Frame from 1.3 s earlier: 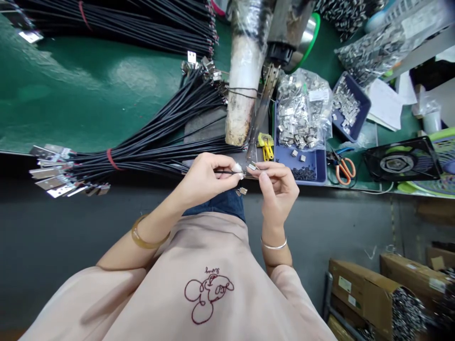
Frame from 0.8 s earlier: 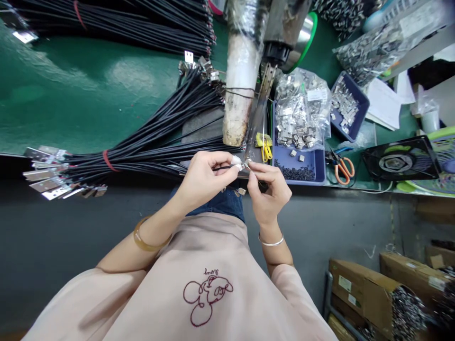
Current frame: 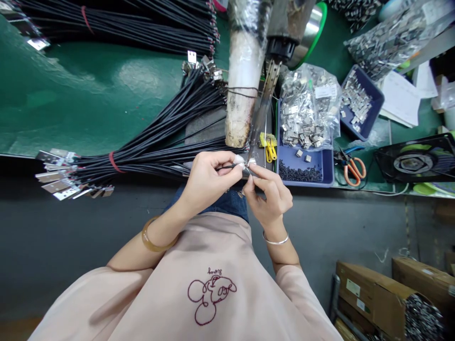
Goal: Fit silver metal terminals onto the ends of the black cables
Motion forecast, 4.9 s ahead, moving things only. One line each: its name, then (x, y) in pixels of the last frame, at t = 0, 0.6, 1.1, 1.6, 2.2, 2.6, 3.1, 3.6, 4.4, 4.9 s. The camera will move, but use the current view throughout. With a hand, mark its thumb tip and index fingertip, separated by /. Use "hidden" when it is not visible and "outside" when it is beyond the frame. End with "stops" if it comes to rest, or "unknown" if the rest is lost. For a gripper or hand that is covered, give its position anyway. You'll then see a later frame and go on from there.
black cable: (225, 166) (226, 170) (225, 165) (224, 170) (224, 166) (224, 170) (224, 166) (225, 168) (222, 180) (221, 178)
silver metal terminal: (252, 162) (249, 166) (250, 164) (250, 168) (250, 163) (249, 167) (251, 163) (251, 166) (249, 174) (248, 182)
left hand: (242, 169)/(241, 176) (243, 170)/(246, 173) (243, 168)/(245, 168) (243, 173)/(243, 173) (244, 169)/(245, 167) (242, 170)/(245, 171) (242, 167)/(247, 169) (241, 170)/(245, 174) (236, 181)/(233, 188) (236, 182)/(241, 183)
right hand: (249, 177)/(247, 184) (254, 173)/(253, 178) (253, 174)/(251, 179) (254, 175)/(254, 179) (252, 170)/(250, 176) (253, 174)/(252, 181) (252, 169)/(249, 175) (254, 174)/(252, 179) (250, 181)/(247, 176) (301, 164)/(298, 168)

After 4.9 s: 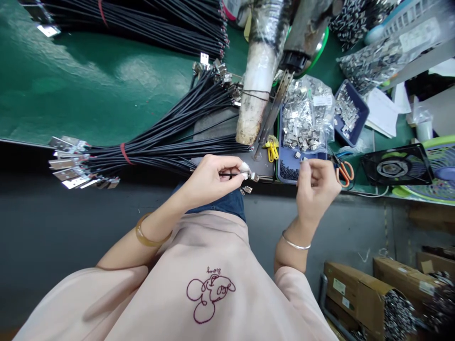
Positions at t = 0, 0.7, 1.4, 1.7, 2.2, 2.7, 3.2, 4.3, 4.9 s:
black cable: (229, 173) (231, 172) (232, 170) (232, 170) (232, 171) (232, 168) (233, 165) hidden hidden
silver metal terminal: (255, 177) (252, 172) (252, 172) (252, 172) (252, 173) (257, 170) (253, 165) hidden hidden
silver metal terminal: (298, 154) (298, 154) (298, 154) (298, 154) (298, 154) (298, 154) (298, 154) (298, 154) (286, 159)
thin silver solder wire: hidden hidden (273, 144) (269, 143) (270, 144) (270, 146) (267, 142) (308, 154) hidden
left hand: (243, 178)/(247, 179) (246, 172)/(245, 177) (247, 174)/(242, 176) (246, 174)/(241, 176) (245, 175)/(242, 179) (248, 169)/(249, 174) (250, 166)/(250, 171) (234, 157)/(237, 158) (233, 161)/(234, 160)
right hand: (302, 162)/(298, 167) (286, 164)/(287, 165) (270, 168)/(269, 167) (258, 171)/(258, 170) (257, 173)/(253, 169) (266, 172)/(270, 174) (257, 166)/(258, 170) (319, 165)/(321, 161) (289, 158)/(292, 162)

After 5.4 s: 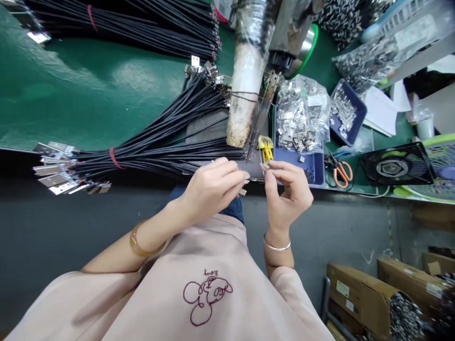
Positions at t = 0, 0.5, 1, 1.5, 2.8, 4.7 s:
silver metal terminal: (264, 167) (257, 170) (262, 170) (250, 164) (252, 161) (253, 168)
thin silver solder wire: hidden hidden (261, 147) (261, 147) (256, 147) (286, 166)
left hand: (243, 179)/(245, 182) (245, 179)/(244, 183) (245, 177)/(244, 180) (243, 172)/(242, 178) (242, 167)/(239, 176) (244, 171)/(244, 173)
right hand: (267, 175)/(267, 174) (263, 177)/(262, 177) (267, 180)/(269, 179) (253, 176)/(254, 178) (247, 173)/(244, 171) (289, 186)/(296, 174)

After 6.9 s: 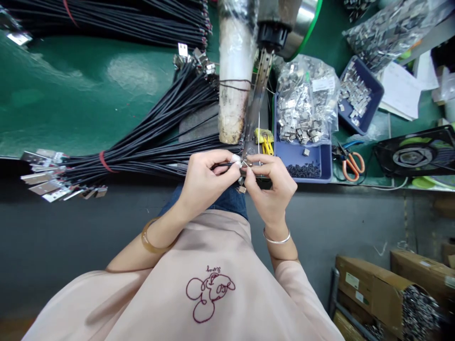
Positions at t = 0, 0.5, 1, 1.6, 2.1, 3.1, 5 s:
black cable: (223, 166) (223, 169) (217, 177) (216, 178) (220, 175) (220, 175) (222, 187)
silver metal terminal: (247, 163) (247, 166) (245, 166) (247, 176) (248, 175) (249, 173) (248, 191)
thin silver solder wire: (259, 135) (258, 139) hidden hidden hidden (260, 137) (311, 160)
left hand: (237, 168)/(241, 171) (236, 169)/(242, 173) (238, 174)/(236, 179) (236, 178)/(238, 178) (238, 175)/(241, 175) (240, 174)/(238, 180) (239, 187)/(239, 195)
right hand: (250, 170)/(247, 176) (249, 175)/(250, 180) (253, 173)/(250, 174) (301, 167)/(295, 169) (282, 157)/(286, 160) (264, 168)/(259, 165) (295, 185)/(297, 184)

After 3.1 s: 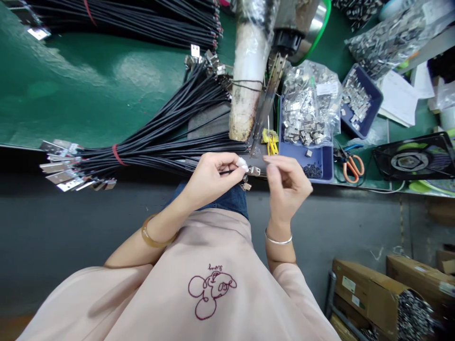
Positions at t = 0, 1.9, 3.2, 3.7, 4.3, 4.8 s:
black cable: (227, 171) (229, 183) hidden hidden hidden hidden
black cable: hidden hidden (226, 170) (226, 165) (229, 161) (228, 159)
silver metal terminal: (256, 170) (254, 188) hidden hidden hidden hidden
silver metal terminal: (309, 152) (309, 152) (257, 163) (253, 167) (255, 156) (255, 154)
thin silver solder wire: (269, 135) (315, 159) hidden hidden (268, 139) (264, 138)
left hand: (247, 171)/(245, 177) (246, 184)/(245, 192) (246, 167)/(245, 175) (247, 168)/(250, 171) (247, 162)/(248, 164) (246, 160)/(248, 164)
right hand: (271, 165)/(266, 162) (300, 183)/(301, 183) (261, 172)/(261, 170) (260, 175)/(259, 175) (255, 169)/(252, 172) (252, 168)/(248, 169)

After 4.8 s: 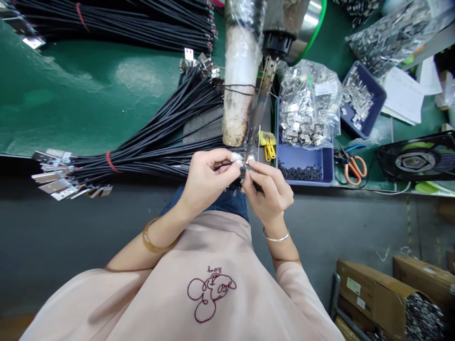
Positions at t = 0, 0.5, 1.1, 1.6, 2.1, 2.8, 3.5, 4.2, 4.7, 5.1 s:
black cable: (223, 164) (223, 170) (223, 169) (224, 166) (223, 170) (224, 170) (224, 172) (224, 172) (222, 180) (217, 181)
silver metal terminal: (250, 159) (250, 166) (246, 165) (248, 162) (249, 167) (247, 163) (247, 168) (247, 170) (245, 183) (248, 186)
thin silver solder wire: (259, 142) hidden hidden hidden (264, 141) (262, 142) (259, 144) (260, 144) (277, 156) (290, 165)
left hand: (241, 165)/(243, 169) (241, 170)/(244, 177) (237, 168)/(238, 175) (238, 165)/(241, 170) (240, 170)/(242, 173) (241, 166)/(242, 168) (240, 170)/(239, 173) (239, 172)/(238, 174) (237, 185)/(236, 190) (237, 182)/(230, 194)
right hand: (248, 173)/(243, 175) (255, 171)/(252, 172) (251, 170)/(250, 177) (251, 168)/(249, 174) (254, 174)/(253, 179) (249, 170)/(247, 176) (248, 175)/(248, 181) (247, 178)/(247, 183) (250, 186)/(248, 193) (307, 170)/(308, 174)

